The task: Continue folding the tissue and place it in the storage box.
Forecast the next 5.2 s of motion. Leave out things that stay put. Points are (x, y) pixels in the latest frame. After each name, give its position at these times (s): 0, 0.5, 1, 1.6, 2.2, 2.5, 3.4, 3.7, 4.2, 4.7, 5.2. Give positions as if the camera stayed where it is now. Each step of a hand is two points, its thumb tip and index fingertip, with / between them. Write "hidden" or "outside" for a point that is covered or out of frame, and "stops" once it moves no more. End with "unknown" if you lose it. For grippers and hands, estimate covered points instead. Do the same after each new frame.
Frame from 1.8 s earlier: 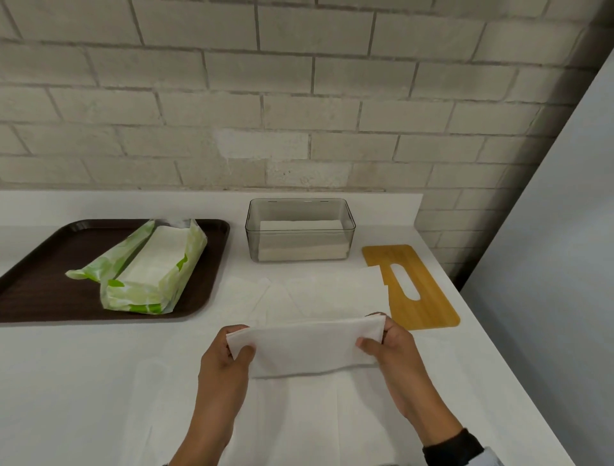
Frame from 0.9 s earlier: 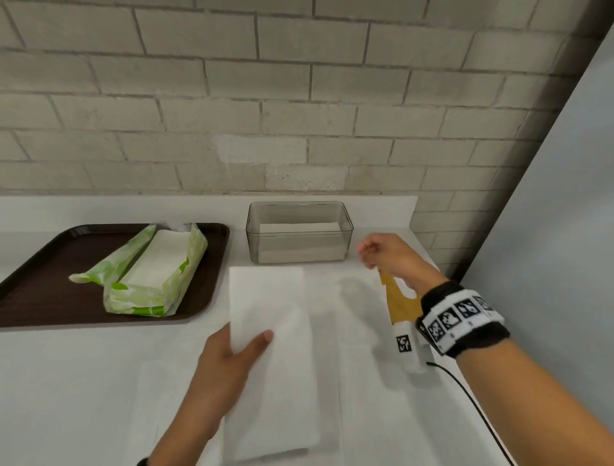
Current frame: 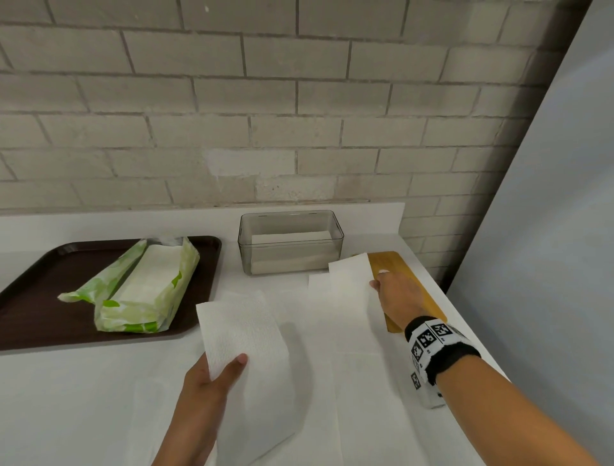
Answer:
stack of folded white tissues: (249, 373) (260, 364) (280, 359) (294, 315) (297, 349) (294, 362) (235, 371) (163, 413) (121, 400) (250, 345) (278, 317)
folded white tissue: (352, 293) (349, 245) (290, 352) hidden hidden hidden hidden hidden hidden hidden hidden
folded white tissue: hidden hidden hidden hidden hidden hidden hidden (253, 383) (207, 381) (251, 345) hidden
left hand: (243, 353)/(244, 344) (250, 347)/(254, 334) (257, 314)/(274, 312) (292, 309)/(278, 286) (241, 365)/(243, 359) (238, 376)/(248, 353) (233, 378)/(230, 359) (152, 392)/(157, 385) (88, 370)/(110, 361) (214, 303)/(232, 288) (265, 314)/(259, 295)
right hand: (373, 276)/(379, 284) (370, 236)/(367, 243) (306, 292)/(306, 306) (295, 311)/(311, 281) (337, 333)/(338, 331) (344, 357)/(338, 332) (252, 301)/(249, 301) (245, 323)/(236, 330) (214, 326)/(222, 318) (264, 259)/(265, 257) (291, 295)/(293, 272)

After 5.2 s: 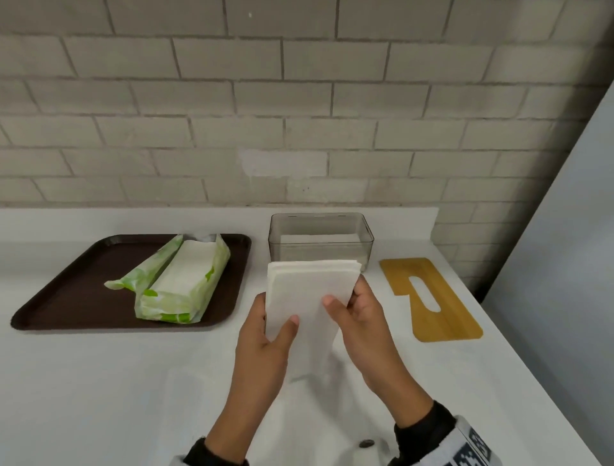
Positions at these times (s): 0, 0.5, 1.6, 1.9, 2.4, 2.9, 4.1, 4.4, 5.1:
stack of folded white tissues: (309, 315) (305, 343) (319, 380) (305, 391) (230, 400) (180, 435) (274, 372) (297, 343) (305, 346)
folded white tissue: hidden hidden hidden hidden hidden (281, 402) (290, 364) hidden hidden
left hand: (297, 311)/(291, 292) (261, 330)/(255, 313) (268, 383)/(272, 367) (260, 428)/(268, 400) (239, 409)/(229, 372) (167, 416)/(168, 400) (267, 334)/(282, 324) (289, 339)/(284, 315) (255, 348)/(247, 331)
right hand: (323, 294)/(325, 271) (344, 356)/(346, 345) (373, 379)/(368, 364) (332, 318)/(327, 319) (220, 324)/(210, 322) (270, 351)/(272, 344) (300, 275)/(294, 278) (308, 323)/(305, 304) (360, 353)/(360, 346)

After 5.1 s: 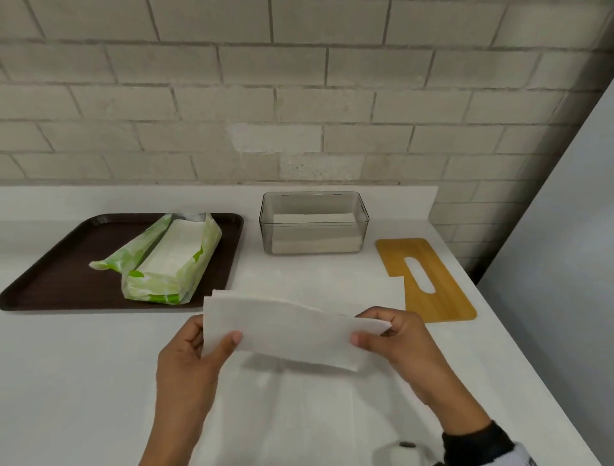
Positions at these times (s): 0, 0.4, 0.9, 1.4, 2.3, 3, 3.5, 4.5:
stack of folded white tissues: (292, 330) (289, 356) (276, 387) (166, 415) (236, 363) (283, 330) (277, 336) (295, 369)
left hand: (240, 332)/(231, 315) (229, 376)/(233, 344) (257, 429)/(258, 394) (151, 400)/(154, 389) (197, 331)/(217, 321) (274, 315)/(259, 290) (243, 315)/(225, 293) (238, 367)/(243, 346)
right hand: (348, 337)/(348, 330) (350, 367)/(339, 333) (307, 315)/(302, 315) (271, 293)/(270, 302) (270, 284)/(272, 301) (293, 309)/(307, 281) (324, 362)/(319, 344) (362, 380)/(351, 357)

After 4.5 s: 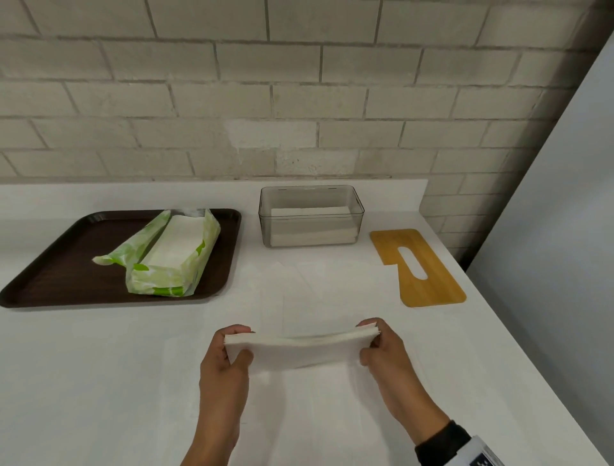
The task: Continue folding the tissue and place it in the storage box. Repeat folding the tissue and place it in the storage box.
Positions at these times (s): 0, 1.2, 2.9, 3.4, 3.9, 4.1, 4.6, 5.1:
stack of folded white tissues: (301, 350) (317, 307) hidden hidden hidden (236, 327) (224, 351) (231, 331)
folded white tissue: hidden hidden hidden hidden hidden (297, 281) (289, 295) (301, 212)
left hand: (247, 351)/(252, 330) (300, 332)/(297, 294) unknown
right hand: (364, 358)/(353, 337) (321, 315)/(323, 290) unknown

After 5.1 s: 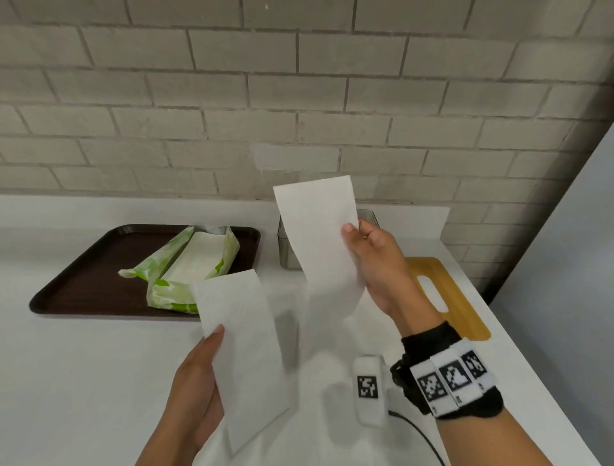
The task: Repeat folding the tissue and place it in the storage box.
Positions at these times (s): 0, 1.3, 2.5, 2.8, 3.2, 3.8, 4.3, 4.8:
stack of folded white tissues: (244, 356) (246, 369) (297, 363) (290, 368) (289, 362) (331, 362) (328, 315) (329, 361)
folded white tissue: hidden (396, 387) (396, 387) (398, 391) (400, 365) (335, 359) hidden hidden
left hand: (224, 324)/(242, 319) (233, 343)/(249, 340) (283, 331)/(293, 326) (278, 339)/(292, 334) (275, 339)/(290, 333) (316, 330)/(325, 317) (323, 308)/(318, 295) (281, 368)/(278, 352)
right hand: (343, 224)/(328, 224) (334, 338)/(339, 331) (400, 371)/(394, 339) (394, 365)/(389, 337) (397, 310)/(399, 307) (340, 297)/(348, 281) (328, 317)/(344, 287) (379, 356)/(382, 339)

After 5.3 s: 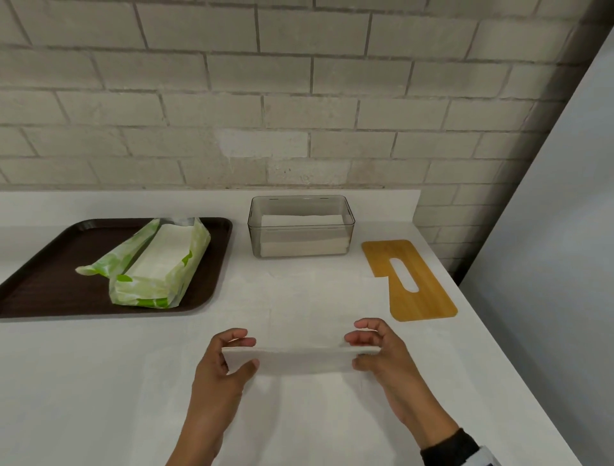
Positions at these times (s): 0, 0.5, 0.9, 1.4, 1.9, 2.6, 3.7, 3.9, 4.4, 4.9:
stack of folded white tissues: (301, 359) (303, 386) (242, 373) (236, 376) (245, 367) (275, 311) (294, 339) (294, 340) (261, 361) (175, 376)
folded white tissue: hidden hidden (342, 311) (333, 311) (302, 279) hidden hidden hidden hidden hidden
left hand: (257, 361)/(254, 335) (290, 375)/(293, 361) (232, 349)/(238, 341) (225, 353)/(236, 347) (221, 321)/(243, 320) (265, 310)/(257, 288) (238, 357)/(246, 328) (247, 339)/(249, 326) (254, 340)/(255, 335) (157, 355)/(165, 351)
right hand: (348, 367)/(347, 331) (302, 312)/(298, 308) (354, 291)/(357, 300) (331, 293)/(362, 283) (321, 250)/(306, 254) (287, 295)/(296, 274) (344, 337)/(343, 310) (340, 331)/(336, 321) (271, 266)/(264, 267) (294, 331)/(295, 319)

